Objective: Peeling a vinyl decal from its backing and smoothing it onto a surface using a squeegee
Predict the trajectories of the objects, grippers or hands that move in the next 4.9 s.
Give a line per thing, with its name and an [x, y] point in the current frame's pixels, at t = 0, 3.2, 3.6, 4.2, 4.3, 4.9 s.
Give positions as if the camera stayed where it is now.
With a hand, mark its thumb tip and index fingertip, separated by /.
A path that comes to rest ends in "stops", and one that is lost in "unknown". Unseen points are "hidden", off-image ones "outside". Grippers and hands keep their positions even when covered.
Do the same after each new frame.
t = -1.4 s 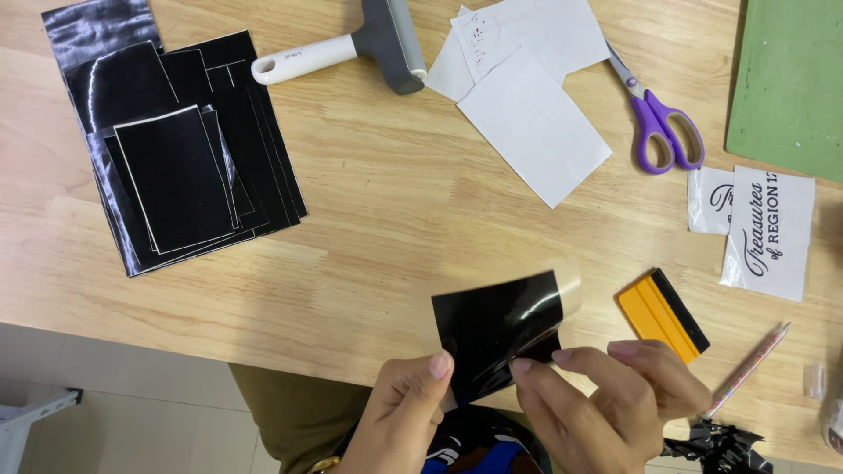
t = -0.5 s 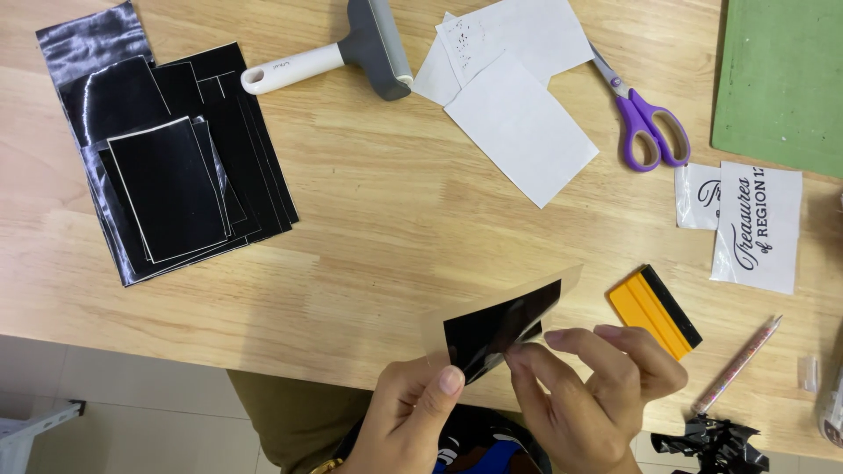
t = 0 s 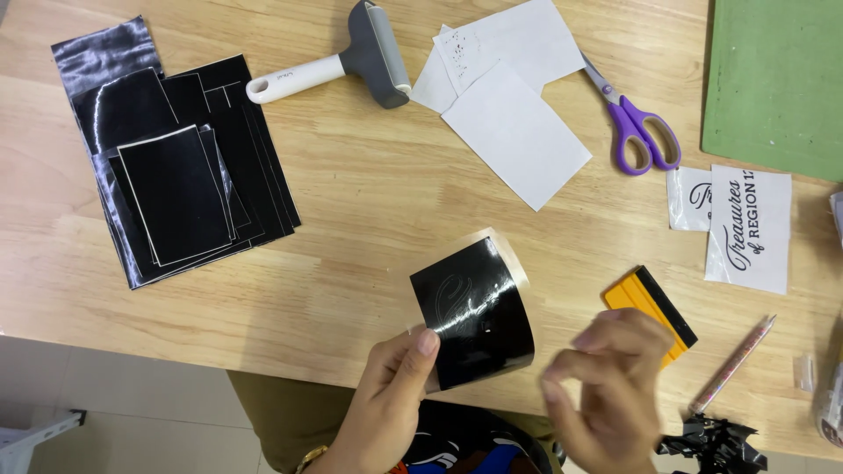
black vinyl decal on clear film: [474, 311] [504, 322] [504, 322] [481, 329] [478, 330] [467, 335]
right hand: [543, 369]/[548, 365] [449, 421]/[454, 400] [468, 435]/[449, 414] [459, 415]/[451, 413] [456, 416]/[449, 414] [460, 412]/[460, 409]

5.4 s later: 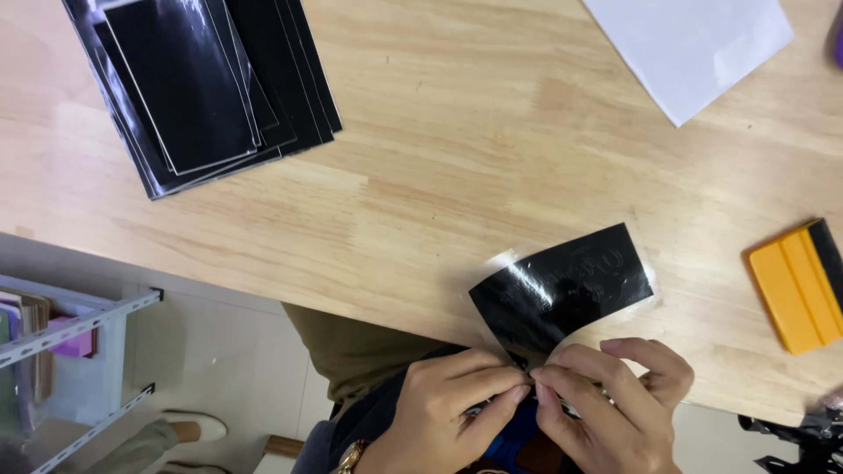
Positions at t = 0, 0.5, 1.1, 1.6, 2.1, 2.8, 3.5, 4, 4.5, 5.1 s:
black vinyl decal on clear film: [562, 290] [559, 284] [556, 282] [554, 284] [558, 285] [562, 289] [604, 271] [603, 275] [608, 270] [611, 265]
left hand: [526, 380]/[527, 379] [512, 373]/[520, 380] [499, 369]/[511, 375] [495, 368]/[507, 370] [492, 367]/[505, 368] [489, 365]/[503, 365] [478, 371]/[483, 317] [520, 307]/[524, 298] [530, 313]/[538, 306] [531, 311]/[531, 327]
right hand: [539, 360]/[541, 372] [546, 333]/[541, 343] [553, 311]/[548, 318] [564, 297]/[557, 305] [576, 287]/[568, 293] [599, 279]/[590, 282] [597, 322]/[593, 330] [585, 328]/[596, 330] [560, 316]/[583, 303] [591, 306]/[607, 314]

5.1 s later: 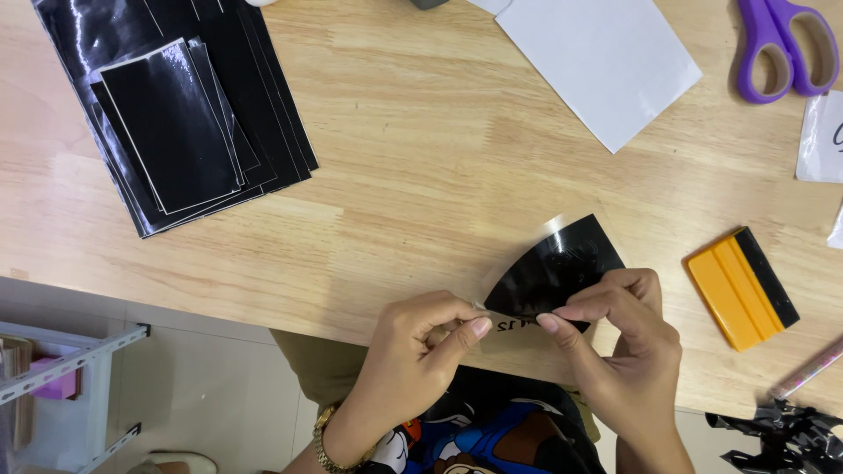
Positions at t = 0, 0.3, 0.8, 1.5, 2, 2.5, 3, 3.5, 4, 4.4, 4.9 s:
black vinyl decal on clear film: [553, 276] [551, 281] [551, 284] [554, 286] [554, 288] [553, 288] [540, 293] [531, 298] [541, 303] [546, 311] [548, 313]
left hand: [488, 322]/[490, 336] [486, 319]/[488, 336] [482, 318]/[481, 337] [477, 318]/[478, 341] [477, 318]/[474, 343] [477, 318]/[473, 343] [476, 326]/[466, 270] [497, 337]/[429, 233] [494, 329]/[431, 230] [492, 325]/[435, 229] [491, 321]/[434, 225]
right hand: [543, 314]/[556, 321] [553, 309]/[566, 315] [566, 301]/[580, 308] [577, 294]/[585, 304] [583, 292]/[594, 304] [585, 290]/[595, 304] [532, 329]/[584, 303] [525, 317]/[563, 302] [542, 311]/[581, 298] [558, 310]/[586, 296] [576, 321]/[588, 298]

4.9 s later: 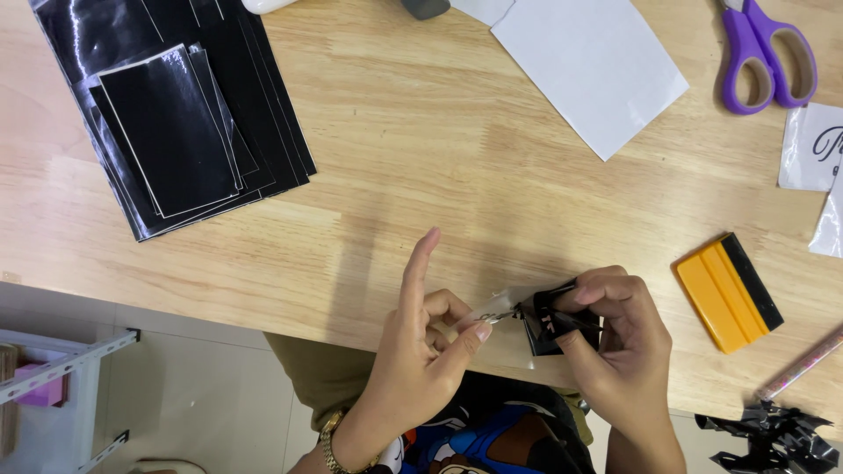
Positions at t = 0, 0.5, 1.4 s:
black vinyl decal on clear film: [543, 316] [531, 313] [524, 316]
left hand: [487, 325]/[432, 230] [468, 379]/[480, 276] [463, 291]/[466, 297]
right hand: [570, 324]/[581, 302] [527, 325]/[531, 312] [530, 314]/[541, 326]

